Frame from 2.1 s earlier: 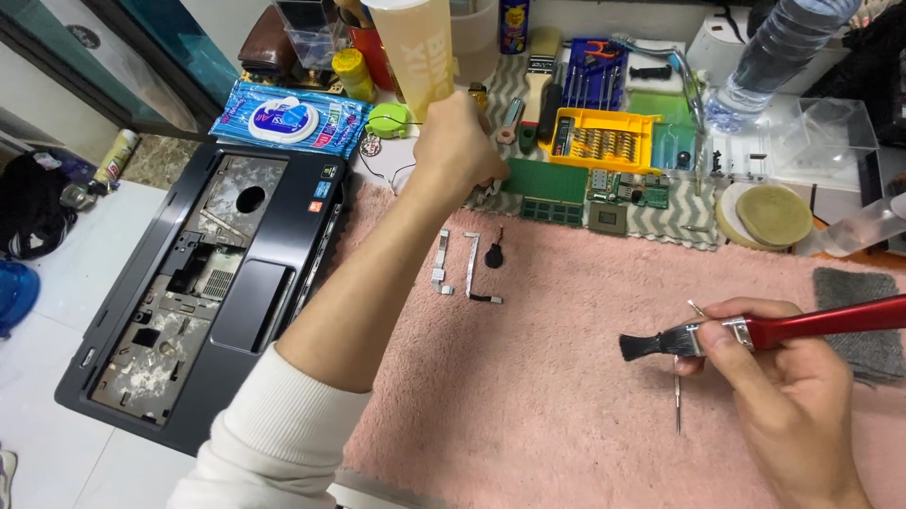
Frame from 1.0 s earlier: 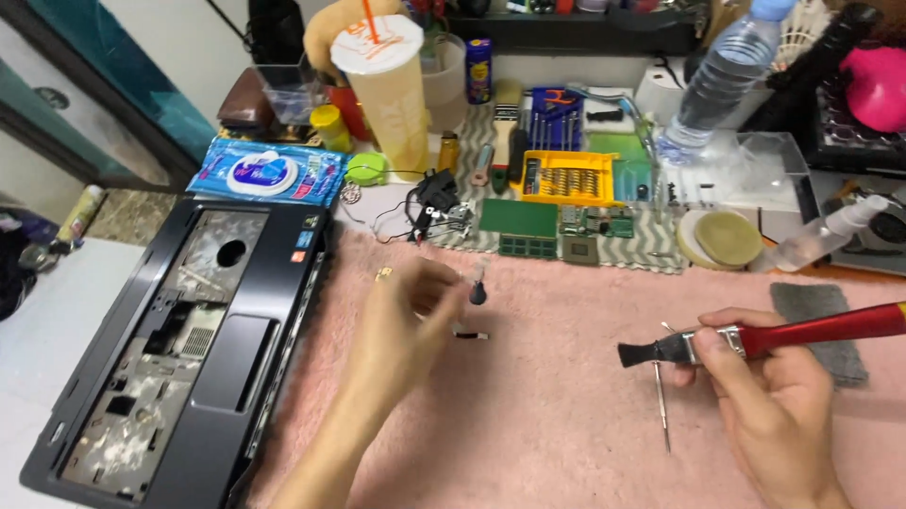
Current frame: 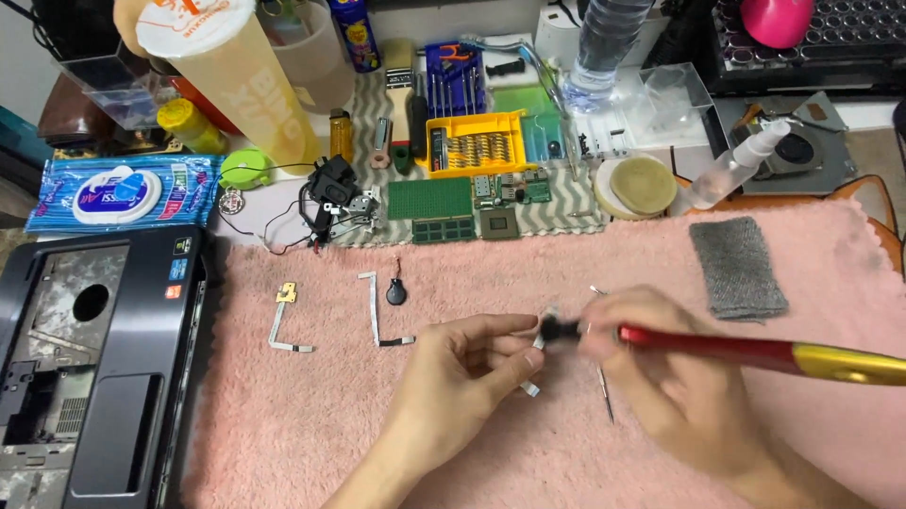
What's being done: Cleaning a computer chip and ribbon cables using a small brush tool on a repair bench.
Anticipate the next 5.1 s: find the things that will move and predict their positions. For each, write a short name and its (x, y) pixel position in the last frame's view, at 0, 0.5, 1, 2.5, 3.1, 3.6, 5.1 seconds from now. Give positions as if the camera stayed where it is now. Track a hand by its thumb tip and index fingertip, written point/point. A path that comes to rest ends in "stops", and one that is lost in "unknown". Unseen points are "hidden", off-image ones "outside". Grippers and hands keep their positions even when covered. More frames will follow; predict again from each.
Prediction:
red-handled brush with black bristles: (708, 349) (702, 374) (687, 381) (748, 307) (741, 313) (706, 299) (738, 297)
short white ribbon cable: (539, 346) (539, 312) (521, 314) (556, 364) (550, 379) hidden hidden
left hand: (542, 362)/(540, 327) (535, 364)/(537, 314) (524, 340)/(521, 305) (557, 377)/(559, 308) (553, 371)/(555, 333) (372, 187)/(373, 160) (406, 298)/(412, 290)
right hand: (598, 348)/(593, 322) (587, 362)/(582, 338) (584, 372)/(578, 347) (629, 320)/(619, 303) (636, 315)/(637, 296) (632, 305)/(635, 290) (627, 318)/(621, 301)

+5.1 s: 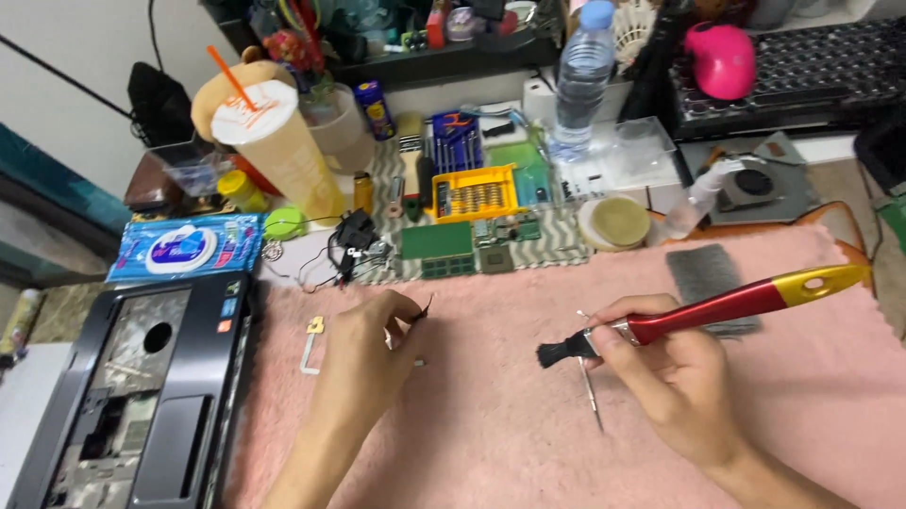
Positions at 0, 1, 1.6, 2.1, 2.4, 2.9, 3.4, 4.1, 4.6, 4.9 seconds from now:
red-handled brush with black bristles: (694, 314) (743, 336) (724, 343) (715, 362) (719, 351) (724, 343) (708, 362) (679, 378) (677, 336) (666, 330)
black coin battery with wire: (412, 321) (549, 368) (540, 365) (541, 360) (554, 371) (551, 368) (546, 368) (536, 349) (385, 278) hidden
left hand: (416, 329)/(421, 322) (543, 379)/(549, 360) (539, 376)/(545, 358) (539, 368)/(548, 349) (552, 378)/(562, 361) (552, 378)/(559, 359) (549, 379)/(552, 336) (534, 358)/(538, 326) (384, 279)/(369, 252) (343, 248)/(334, 233)
right hand: (603, 338)/(598, 323) (635, 347)/(634, 327) (637, 359)/(625, 346) (630, 368)/(625, 354) (644, 354)/(636, 346) (648, 343)/(646, 334) (618, 347)/(621, 326) (586, 373)/(581, 349) (622, 330)/(623, 329) (613, 328)/(612, 324)

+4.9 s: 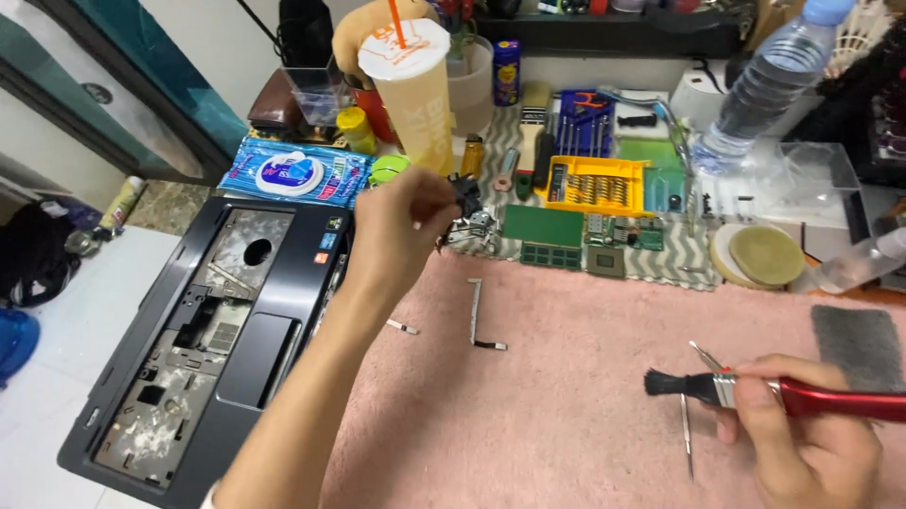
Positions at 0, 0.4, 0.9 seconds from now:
red-handled brush with black bristles: (821, 400) (843, 403) (815, 403)
left hand: (458, 213)/(453, 196) (480, 183)/(503, 185) (478, 254)/(460, 259)

